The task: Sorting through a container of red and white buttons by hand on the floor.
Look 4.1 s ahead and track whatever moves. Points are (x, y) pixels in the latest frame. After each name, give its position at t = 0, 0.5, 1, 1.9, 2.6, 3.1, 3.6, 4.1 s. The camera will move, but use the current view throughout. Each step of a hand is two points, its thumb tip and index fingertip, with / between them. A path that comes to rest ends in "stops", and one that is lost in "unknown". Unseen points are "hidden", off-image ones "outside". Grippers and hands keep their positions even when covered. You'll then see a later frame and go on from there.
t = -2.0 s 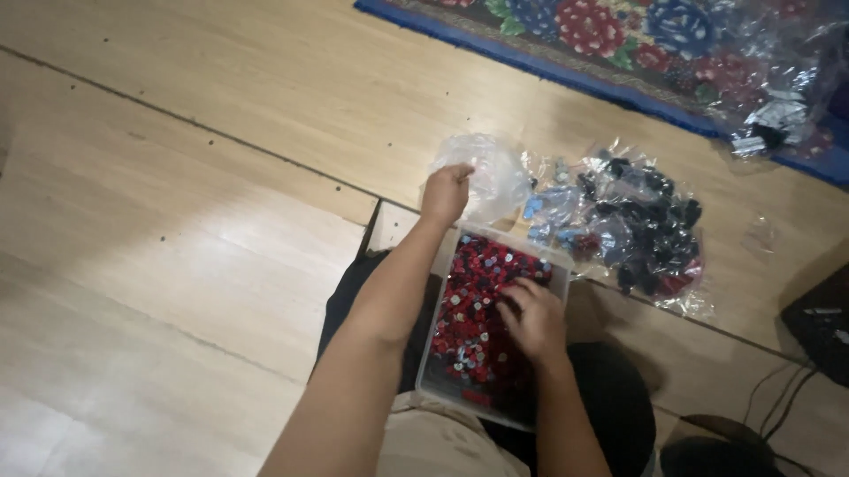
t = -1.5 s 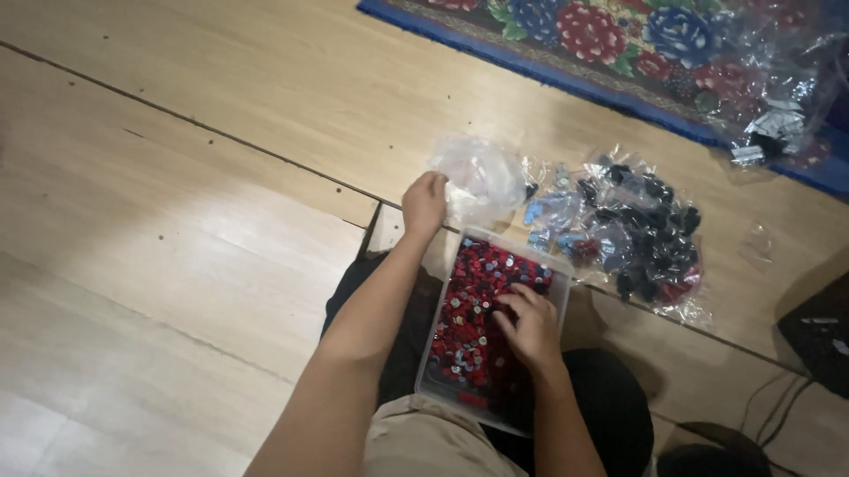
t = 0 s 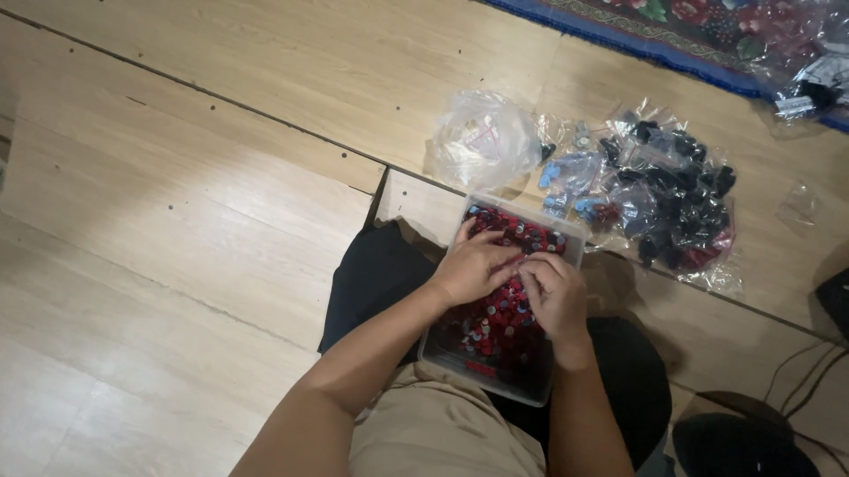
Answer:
small clear zip bag: (519, 261) (510, 270) (504, 264) (505, 227) (510, 244) (512, 258) (505, 257) (513, 245)
left hand: (512, 272)/(516, 257) (503, 276)/(500, 265) (503, 287)/(517, 255) (518, 244)/(512, 215) (516, 265)/(516, 232) (515, 280)/(515, 247) (517, 281)/(515, 247) (497, 252)/(508, 239)
right hand: (521, 270)/(520, 272) (512, 280)/(513, 281) (510, 270)/(504, 273) (525, 265)/(517, 260) (526, 263)/(521, 264) (534, 262)/(526, 247) (519, 266)/(511, 259) (515, 280)/(516, 276)

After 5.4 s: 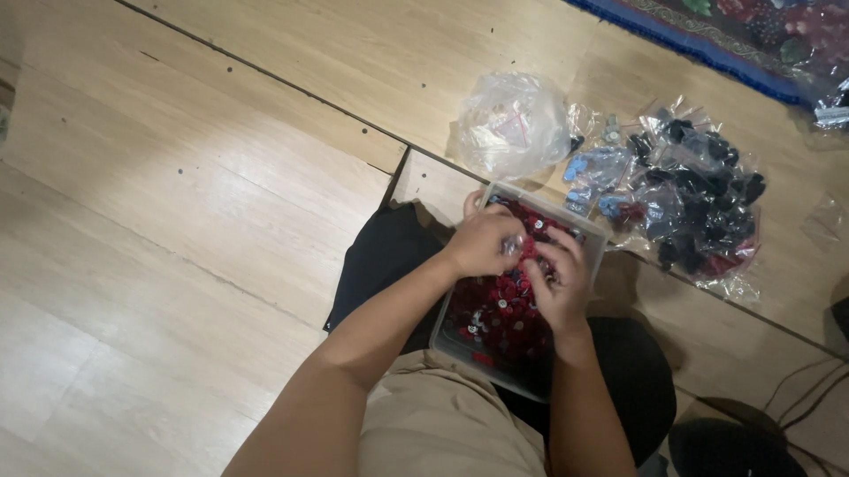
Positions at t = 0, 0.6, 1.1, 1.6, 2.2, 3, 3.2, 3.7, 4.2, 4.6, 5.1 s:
left hand: (518, 257)/(516, 245) (515, 243)/(514, 233) (520, 246)/(524, 224) (515, 264)/(515, 251) (517, 246)/(513, 236) (518, 247)/(512, 240) (516, 246)/(512, 238) (512, 254)/(516, 243) stops
right hand: (525, 260)/(533, 245) (531, 273)/(528, 265) (500, 289)/(501, 284) (523, 264)/(523, 258) (507, 273)/(508, 271) (515, 271)/(516, 261) (525, 263)/(523, 261) (525, 252)/(518, 248) (523, 260)/(524, 251) (544, 256)/(541, 246) (528, 250)/(519, 243)

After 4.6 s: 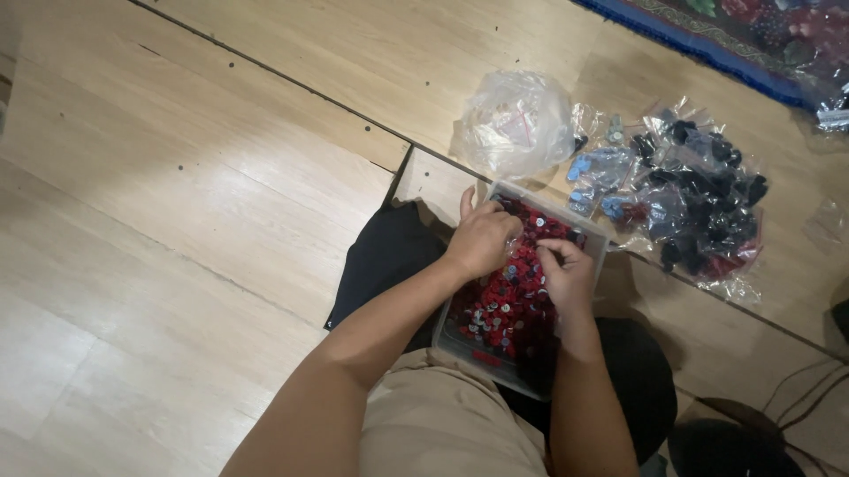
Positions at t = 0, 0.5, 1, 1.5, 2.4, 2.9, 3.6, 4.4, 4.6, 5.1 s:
right hand: (542, 254)/(539, 244) (526, 248)/(518, 241) (518, 257)/(514, 247) (534, 254)/(533, 248) (526, 246)/(528, 242) (543, 243)/(543, 237) (520, 260)/(520, 256) (536, 250)/(539, 246) (518, 249)/(514, 246) (508, 270)/(509, 260)

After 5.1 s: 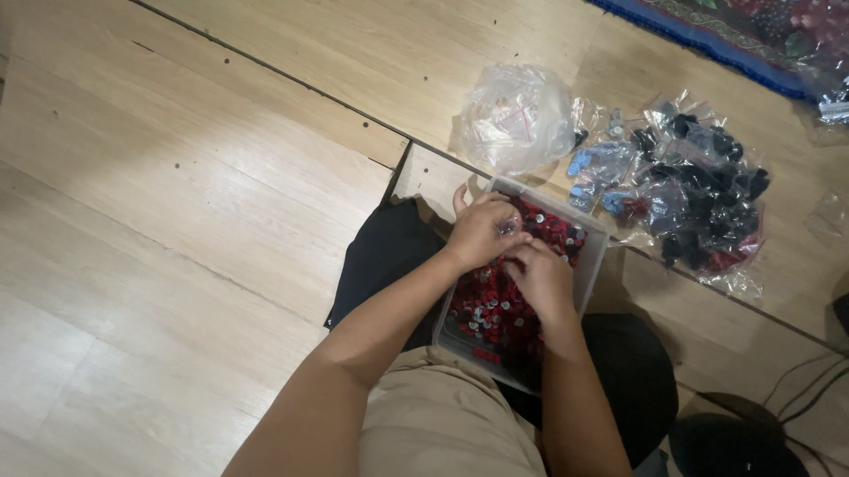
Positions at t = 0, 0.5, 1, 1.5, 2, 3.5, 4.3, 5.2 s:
left hand: (527, 238)/(514, 230) (521, 249)/(517, 238) (508, 238)/(512, 232) (511, 231)/(513, 226) (511, 229)/(512, 226) (511, 232)/(511, 232) (516, 225)/(510, 220) (512, 236)/(513, 230)
right hand: (509, 267)/(510, 257) (526, 245)/(527, 241) (511, 248)/(519, 236) (539, 248)/(537, 242) (510, 252)/(508, 240) (538, 236)/(539, 234) (506, 250)/(505, 244) (528, 235)/(525, 230)

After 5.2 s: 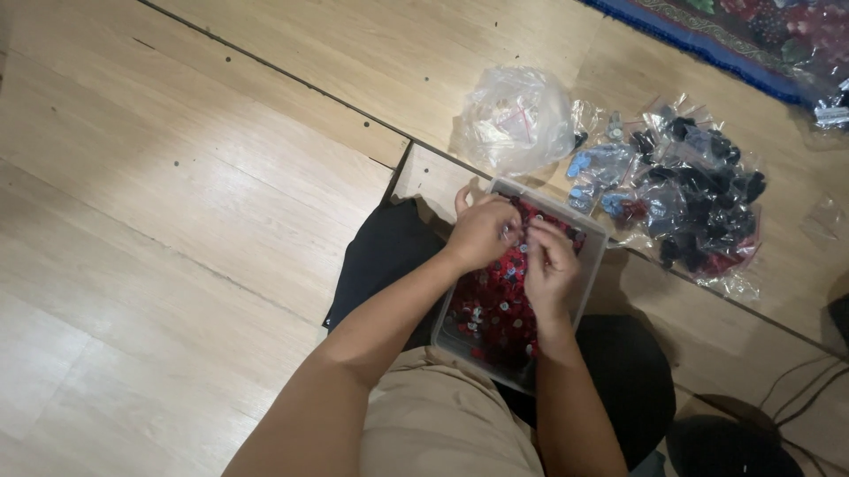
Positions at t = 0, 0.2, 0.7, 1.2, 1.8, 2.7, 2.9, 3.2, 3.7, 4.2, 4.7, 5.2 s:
right hand: (529, 235)/(527, 230) (510, 246)/(509, 243) (532, 249)/(529, 243) (522, 241)/(520, 233) (514, 255)/(511, 249) (514, 253)/(516, 248) (512, 259)/(520, 256) (531, 246)/(534, 238) (517, 242)/(515, 239) (503, 284)/(483, 278) (524, 265)/(522, 266) (520, 268)/(520, 262)

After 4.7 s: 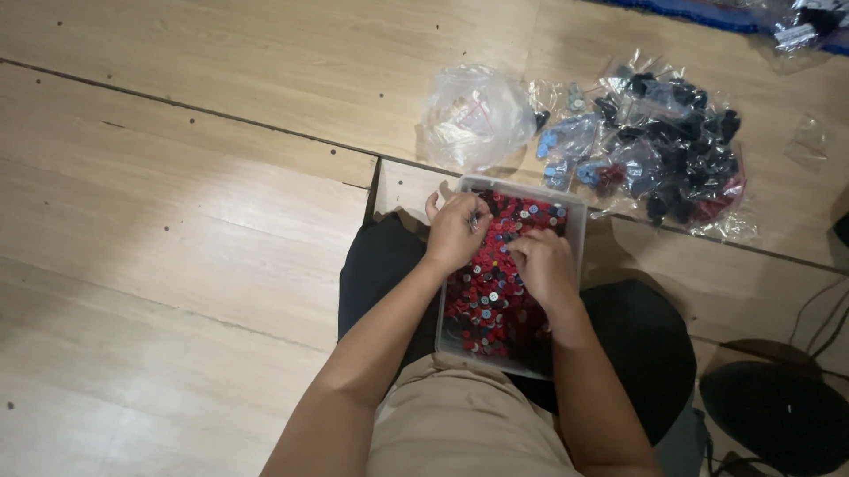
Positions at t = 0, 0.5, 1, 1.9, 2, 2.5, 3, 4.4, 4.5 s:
small clear zip bag: (475, 221) (483, 231) (484, 238) (487, 237) (488, 236) (484, 229) (492, 242) stops
left hand: (489, 218)/(484, 217) (489, 230)/(488, 226) (483, 240)/(487, 235) (486, 237)/(488, 234) (485, 237)/(487, 235) (490, 231)/(484, 230) (495, 246)/(489, 237) stops
right hand: (512, 252)/(510, 254) (507, 257)/(506, 251) (520, 238)/(519, 232) (499, 231)/(499, 227) (503, 229)/(501, 224) (513, 284)/(511, 280) (506, 241)/(499, 236) (516, 246)/(514, 243) (516, 242)/(515, 238)

